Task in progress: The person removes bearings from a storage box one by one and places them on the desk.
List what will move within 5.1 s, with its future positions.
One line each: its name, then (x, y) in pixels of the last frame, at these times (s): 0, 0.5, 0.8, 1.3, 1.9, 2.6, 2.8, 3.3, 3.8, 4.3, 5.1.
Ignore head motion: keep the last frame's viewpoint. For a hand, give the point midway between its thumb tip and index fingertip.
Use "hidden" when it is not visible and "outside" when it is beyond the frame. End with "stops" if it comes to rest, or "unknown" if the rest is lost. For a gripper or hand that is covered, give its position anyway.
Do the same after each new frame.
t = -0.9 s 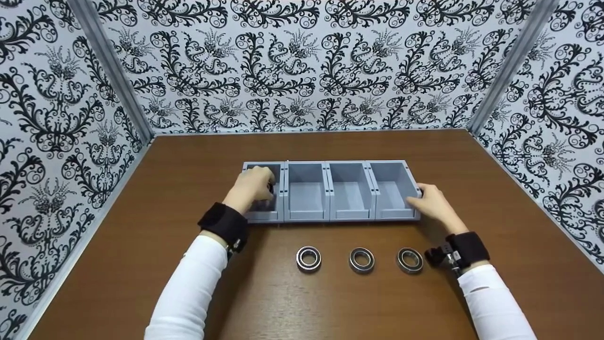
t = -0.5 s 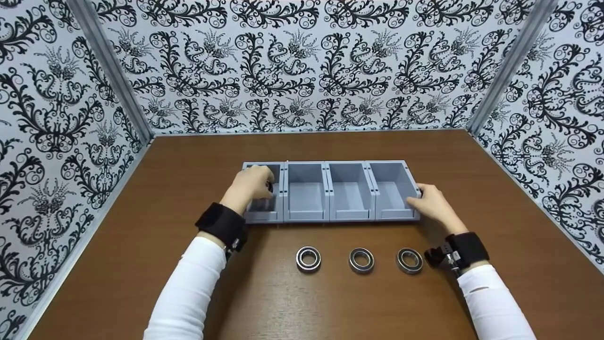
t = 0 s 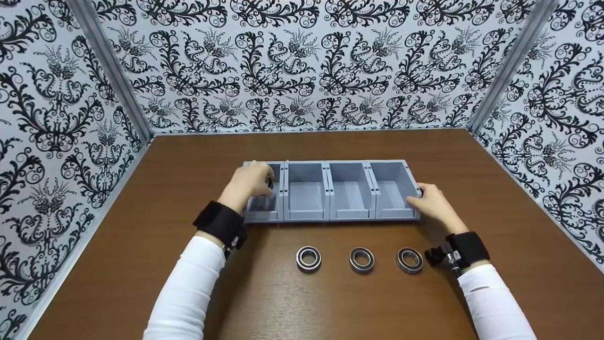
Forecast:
black and silver ball bearing: (264, 182) (264, 179) (264, 177) (263, 175) (262, 178) (261, 183) (261, 186) (260, 190) (259, 198) (258, 210) (259, 227)
left hand: (274, 190) (272, 186) (272, 186) (272, 184) (271, 185) (270, 190) (270, 192) (270, 196) (267, 205) (266, 215) (265, 235)

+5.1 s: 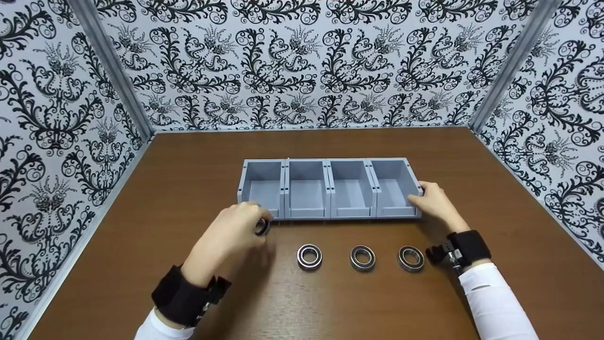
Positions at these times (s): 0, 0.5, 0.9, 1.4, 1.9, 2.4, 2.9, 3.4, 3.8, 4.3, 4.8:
black and silver ball bearing: (260, 225) (260, 236) (260, 243) (260, 251) (260, 255) stops
left hand: (266, 233) (268, 242) (268, 250) (264, 262) (265, 264) stops

